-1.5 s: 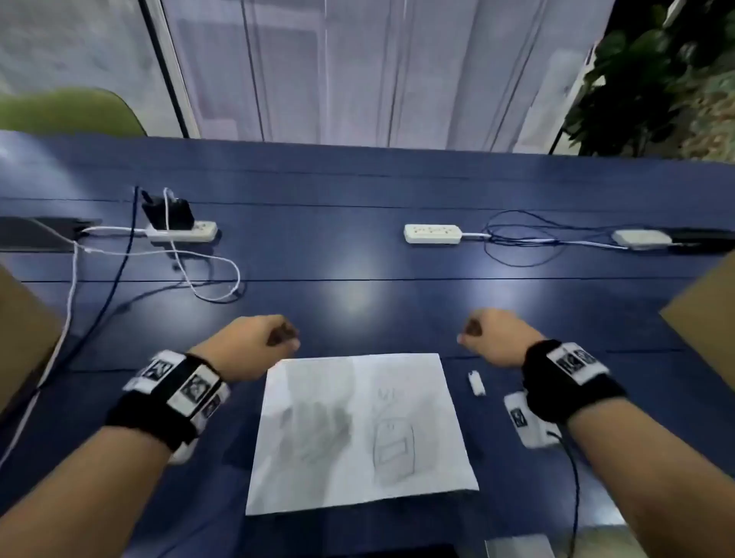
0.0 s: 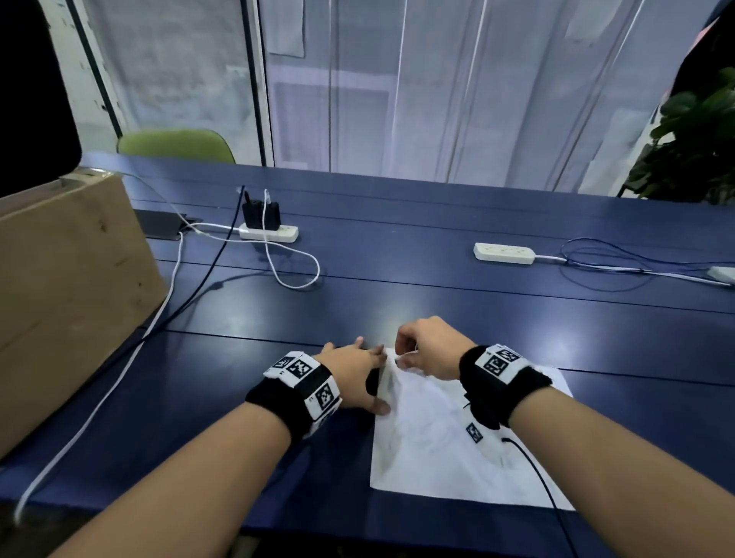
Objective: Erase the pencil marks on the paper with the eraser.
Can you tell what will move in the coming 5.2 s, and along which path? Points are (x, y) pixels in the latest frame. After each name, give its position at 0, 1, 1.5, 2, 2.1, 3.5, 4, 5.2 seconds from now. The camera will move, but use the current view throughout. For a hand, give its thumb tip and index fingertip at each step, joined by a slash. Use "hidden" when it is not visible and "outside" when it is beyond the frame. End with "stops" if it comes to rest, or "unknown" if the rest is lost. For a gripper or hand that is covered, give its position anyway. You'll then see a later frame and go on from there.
small white eraser: (401, 357) (394, 355) (390, 376) (387, 388) (392, 362) (400, 365) (398, 377) (405, 388)
right hand: (401, 362)/(403, 356) (400, 359)/(405, 360) (405, 382)/(411, 383) (403, 391)/(405, 394) (400, 368)/(403, 370) (413, 370)/(425, 375) (412, 378)/(411, 381) (421, 393)/(414, 394)

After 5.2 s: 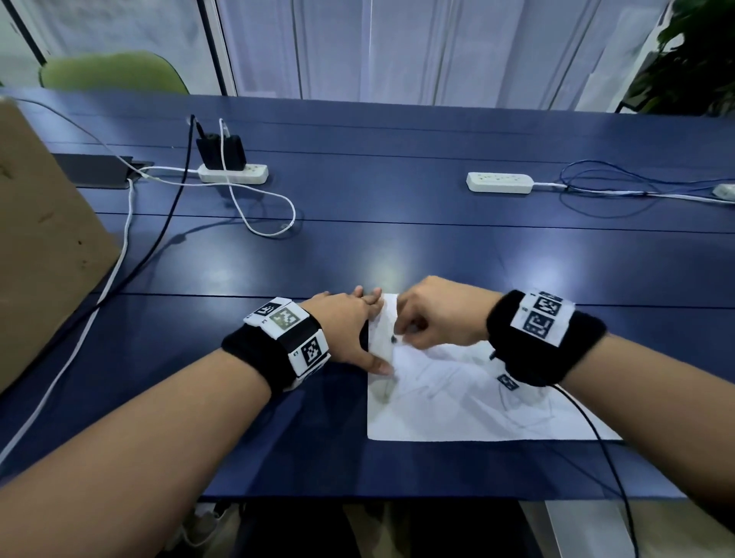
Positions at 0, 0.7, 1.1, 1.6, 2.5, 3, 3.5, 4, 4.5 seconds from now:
small white eraser: (397, 337) (396, 298) (398, 304) (400, 298) (406, 304) (409, 300) (416, 336) stops
left hand: (389, 371)/(382, 295) (390, 372)/(381, 294) (390, 372)/(383, 293) (390, 372)/(381, 294) (390, 372)/(383, 295) (390, 373)/(384, 299) (409, 371)/(397, 294) stops
right hand: (415, 341)/(407, 343) (407, 300)/(412, 306) (414, 308)/(420, 311) (413, 301)/(418, 308) (414, 305)/(412, 306) (420, 304)/(419, 307) (426, 336)/(414, 336) (436, 341)/(423, 342) (434, 335)/(425, 333)

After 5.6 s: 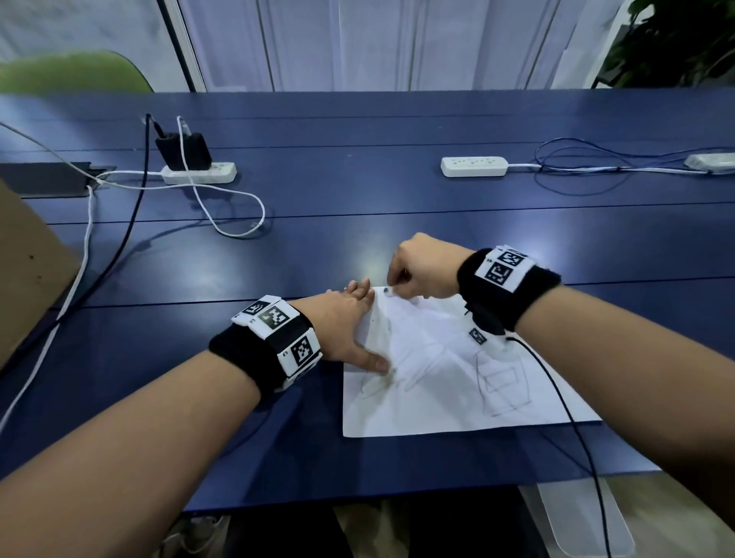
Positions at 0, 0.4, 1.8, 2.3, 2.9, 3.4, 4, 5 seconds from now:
small white eraser: (390, 289) (394, 289) (399, 286) (402, 298) (408, 319) (409, 299) (415, 318) (416, 300)
left hand: (388, 367)/(371, 282) (389, 368)/(372, 284) (387, 368)/(373, 284) (388, 368)/(373, 283) (387, 368)/(372, 284) (387, 368)/(373, 285) (414, 362)/(395, 284) (414, 362)/(398, 280)
right hand: (403, 289)/(406, 297) (406, 291)/(401, 292) (412, 285)/(407, 288) (414, 298)/(410, 301) (421, 315)/(410, 318) (419, 300)/(415, 303) (429, 321)/(422, 321) (427, 303)/(420, 302)

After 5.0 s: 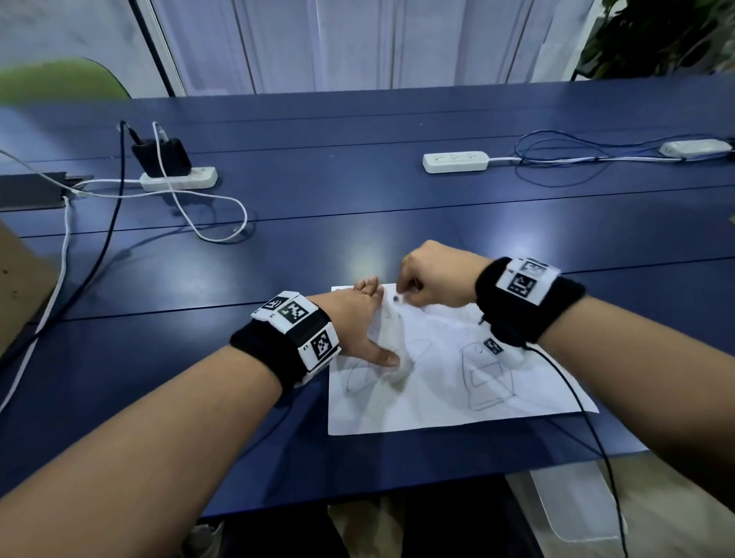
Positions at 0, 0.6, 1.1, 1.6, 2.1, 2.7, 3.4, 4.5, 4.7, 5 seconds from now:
small white eraser: (400, 297) (401, 290) (408, 305) (410, 313) (407, 307) (417, 292) (424, 303) (421, 339) (420, 310) (424, 317)
left hand: (399, 359)/(381, 278) (399, 361)/(380, 278) (399, 360)/(380, 279) (398, 361)/(380, 278) (399, 361)/(381, 278) (390, 365)/(376, 282) (421, 381)/(406, 286) stops
right hand: (411, 299)/(405, 299) (414, 291)/(407, 293) (420, 302)/(412, 305) (423, 312)/(413, 314) (417, 305)/(411, 306) (422, 293)/(421, 289) (432, 304)/(427, 300) (434, 340)/(423, 339) (431, 313)/(432, 318) (440, 320)/(443, 322)

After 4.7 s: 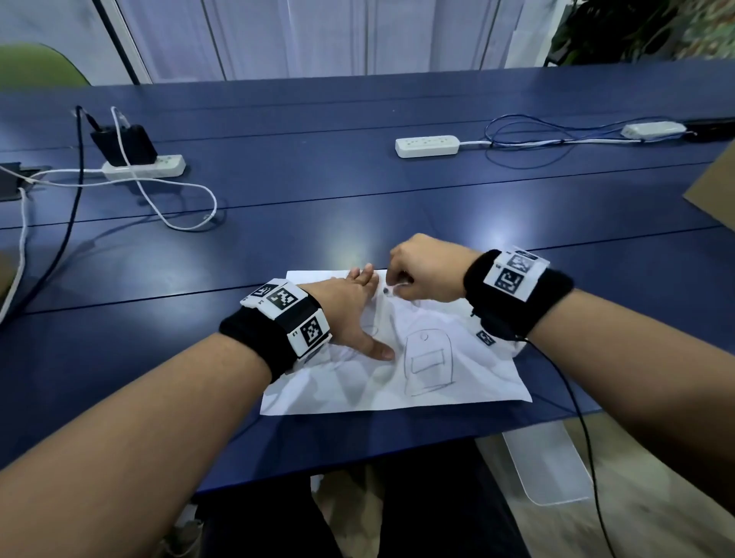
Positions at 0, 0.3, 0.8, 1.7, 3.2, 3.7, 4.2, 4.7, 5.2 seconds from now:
small white eraser: (390, 289) (395, 295) (403, 281) (409, 280) (406, 297) (414, 303) (413, 293) (417, 316) (421, 322)
left hand: (392, 355)/(375, 267) (392, 356)/(375, 268) (392, 357)/(376, 269) (392, 357)/(376, 270) (392, 359)/(376, 269) (395, 354)/(377, 266) (415, 350)/(399, 266) stops
right hand: (402, 291)/(403, 295) (410, 297)/(414, 299) (412, 286)/(411, 287) (419, 282)/(418, 283) (417, 295)/(407, 294) (427, 303)/(419, 306) (425, 295)/(420, 295) (431, 316)/(421, 313) (434, 322)/(422, 320)

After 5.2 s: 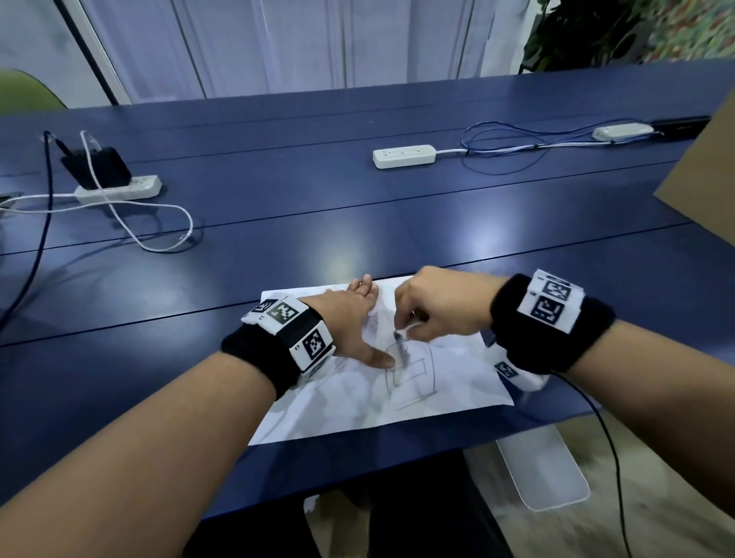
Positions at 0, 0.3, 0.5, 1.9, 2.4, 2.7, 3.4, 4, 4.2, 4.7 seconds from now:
small white eraser: (401, 334) (398, 302) (403, 326) (407, 326) (408, 323) (401, 287) (409, 329) (404, 296) (404, 297) (408, 305)
right hand: (414, 334)/(402, 332) (411, 303)/(408, 308) (416, 323)/(406, 323) (419, 323)/(408, 322) (421, 324)/(416, 326) (409, 288)/(419, 292) (422, 326)/(419, 328) (411, 293)/(413, 294) (412, 296)/(407, 296) (418, 303)/(415, 305)

